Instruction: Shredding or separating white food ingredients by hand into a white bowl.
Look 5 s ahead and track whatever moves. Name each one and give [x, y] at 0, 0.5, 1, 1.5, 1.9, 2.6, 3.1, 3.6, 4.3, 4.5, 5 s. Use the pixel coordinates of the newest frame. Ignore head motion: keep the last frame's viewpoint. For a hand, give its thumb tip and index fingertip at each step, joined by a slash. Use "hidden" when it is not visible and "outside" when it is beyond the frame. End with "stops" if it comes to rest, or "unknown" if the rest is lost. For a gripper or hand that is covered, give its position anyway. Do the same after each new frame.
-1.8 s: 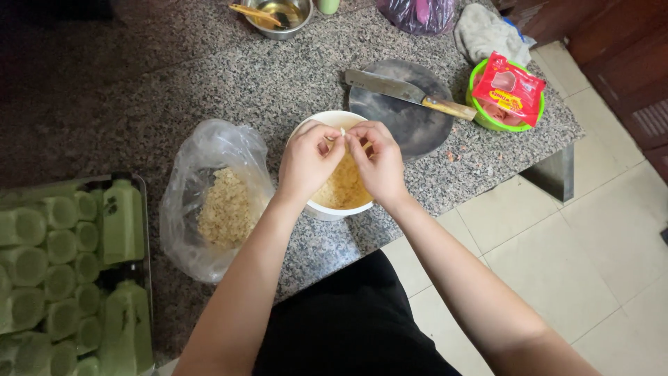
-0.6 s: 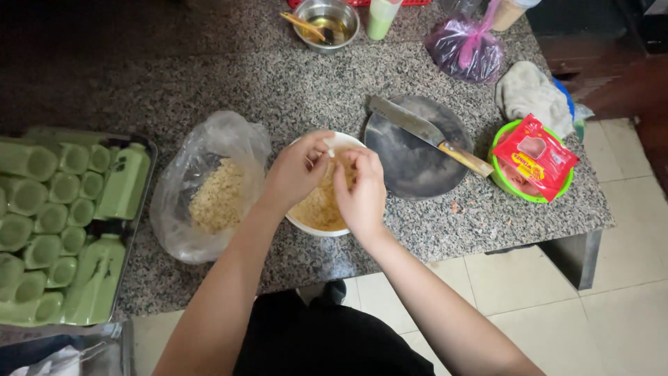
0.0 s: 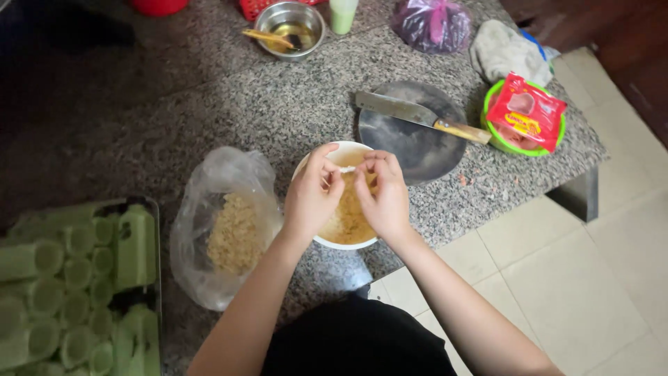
clump of white shredded food: hidden hidden hidden hidden hidden [215, 232] [213, 223] [216, 226] [347, 166] [351, 167] [363, 169]
left hand: [335, 178]/[335, 148] [337, 174]/[347, 155] [346, 171]/[346, 151] [224, 232]/[222, 227] [222, 250]/[217, 245] [219, 241]/[214, 235] [200, 221]/[204, 212] [210, 212]/[216, 212] [345, 156]/[350, 147] [347, 158]/[352, 149] [366, 172]/[366, 161]
right hand: [357, 172]/[360, 173] [370, 172]/[367, 170] [374, 172]/[374, 171] [376, 174]/[376, 170] [373, 174]/[372, 170] [369, 176]/[367, 174] [366, 179]/[365, 176] [365, 178]/[366, 176] [370, 174]/[370, 171] [364, 174]/[368, 173] [371, 170]/[370, 169]

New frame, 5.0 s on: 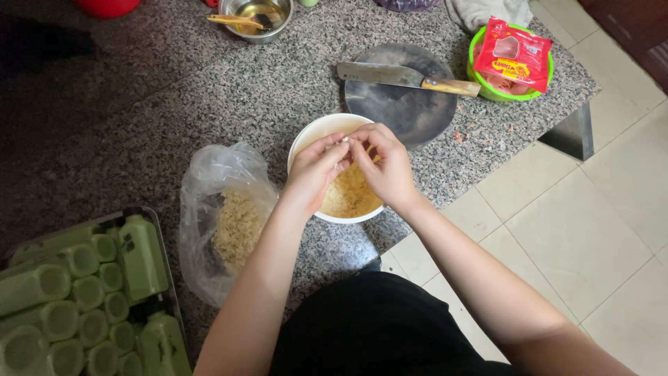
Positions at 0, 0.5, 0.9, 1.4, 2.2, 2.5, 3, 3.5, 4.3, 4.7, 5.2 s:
left hand: [348, 144]/[344, 132] [341, 145]/[339, 131] [339, 140]/[335, 128] [343, 141]/[343, 137] [341, 146]/[342, 141] [342, 148]/[342, 145] [338, 148]/[341, 144] [335, 142]/[336, 138] [332, 146]/[332, 131] stops
right hand: [352, 141]/[350, 141] [363, 136]/[359, 131] [351, 144]/[353, 144] [347, 142]/[353, 139] [347, 143]/[348, 143] [348, 145]/[348, 146] [354, 139]/[355, 142] [360, 135]/[359, 136] [343, 148]/[348, 142] [343, 147]/[346, 144] [351, 143]/[353, 144]

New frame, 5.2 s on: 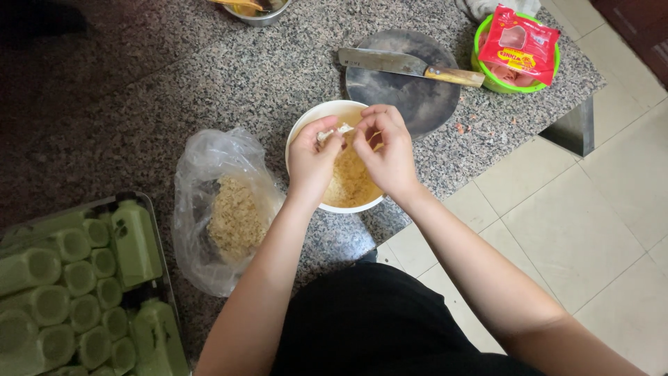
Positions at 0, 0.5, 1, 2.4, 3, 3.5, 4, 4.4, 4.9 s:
left hand: [338, 134]/[332, 117] [340, 136]/[335, 117] [342, 135]/[335, 115] [331, 130]/[332, 113] [339, 134]/[332, 115] [335, 131]/[331, 116] [342, 129]/[343, 127] stops
right hand: [356, 131]/[358, 132] [352, 136]/[354, 131] [358, 130]/[360, 131] [359, 122]/[360, 122] [349, 131]/[349, 126] [353, 128]/[348, 121] [348, 131]/[348, 125] [347, 132]/[347, 128] [350, 130]/[351, 131]

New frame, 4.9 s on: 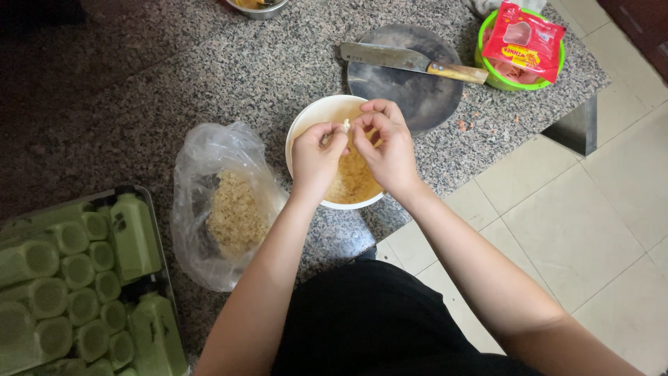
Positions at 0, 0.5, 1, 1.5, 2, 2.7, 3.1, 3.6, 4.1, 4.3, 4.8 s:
left hand: [346, 132]/[346, 127] [333, 127]/[335, 122] [347, 131]/[346, 127] [335, 125]/[337, 120] [344, 130]/[344, 125] [344, 127]/[345, 124] [345, 130]/[345, 124] [344, 132]/[342, 125] [342, 128]/[342, 122] [344, 130]/[343, 124] [337, 128]/[338, 121]
right hand: [353, 126]/[354, 127] [370, 117]/[371, 119] [352, 128]/[353, 127] [360, 123]/[364, 118] [352, 127]/[354, 126] [348, 132]/[351, 126] [350, 128]/[351, 127] [350, 130]/[351, 130] [348, 130]/[350, 127] [349, 129]/[351, 130] [374, 115]/[373, 116]

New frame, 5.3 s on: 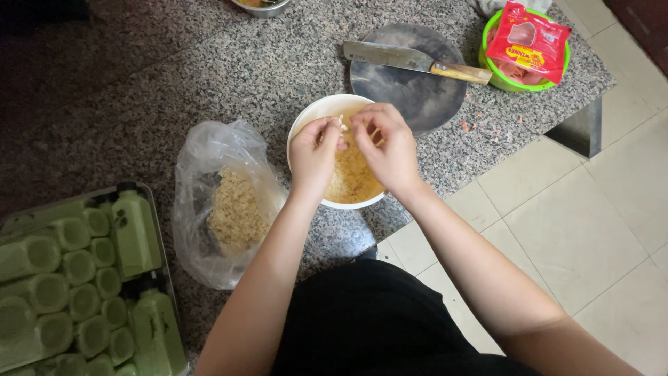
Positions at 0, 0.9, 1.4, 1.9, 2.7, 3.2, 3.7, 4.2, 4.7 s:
clump of white shredded food: [341, 123] [345, 123] [345, 124] [345, 126] [343, 125] [330, 135] [339, 128] [346, 124] [342, 124]
left hand: [335, 125]/[336, 121] [347, 127]/[345, 123] [343, 128]/[343, 125] [343, 131]/[343, 128] [342, 131]/[342, 127] [319, 114]/[332, 109] [336, 134]/[328, 106] [339, 128]/[337, 116] [347, 124]/[346, 123]

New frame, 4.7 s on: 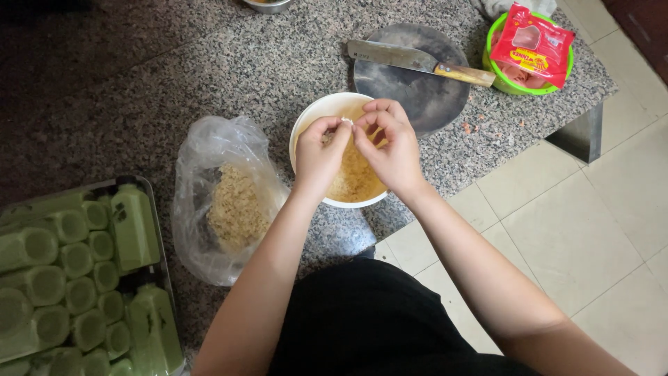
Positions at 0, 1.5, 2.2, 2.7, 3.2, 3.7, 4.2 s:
clump of white shredded food: [347, 121] [345, 121] [342, 118] [325, 131] [334, 131] [342, 124] [335, 128]
left hand: [351, 122]/[350, 120] [351, 128]/[349, 127] [342, 124]/[341, 118] [335, 119]/[338, 116] [320, 114]/[330, 103] [331, 124]/[332, 102] [339, 129]/[330, 104]
right hand: [353, 128]/[357, 127] [353, 126]/[355, 128] [377, 114]/[375, 114] [356, 123]/[354, 123] [347, 127]/[352, 130] [357, 126]/[356, 126] [367, 113]/[364, 115]

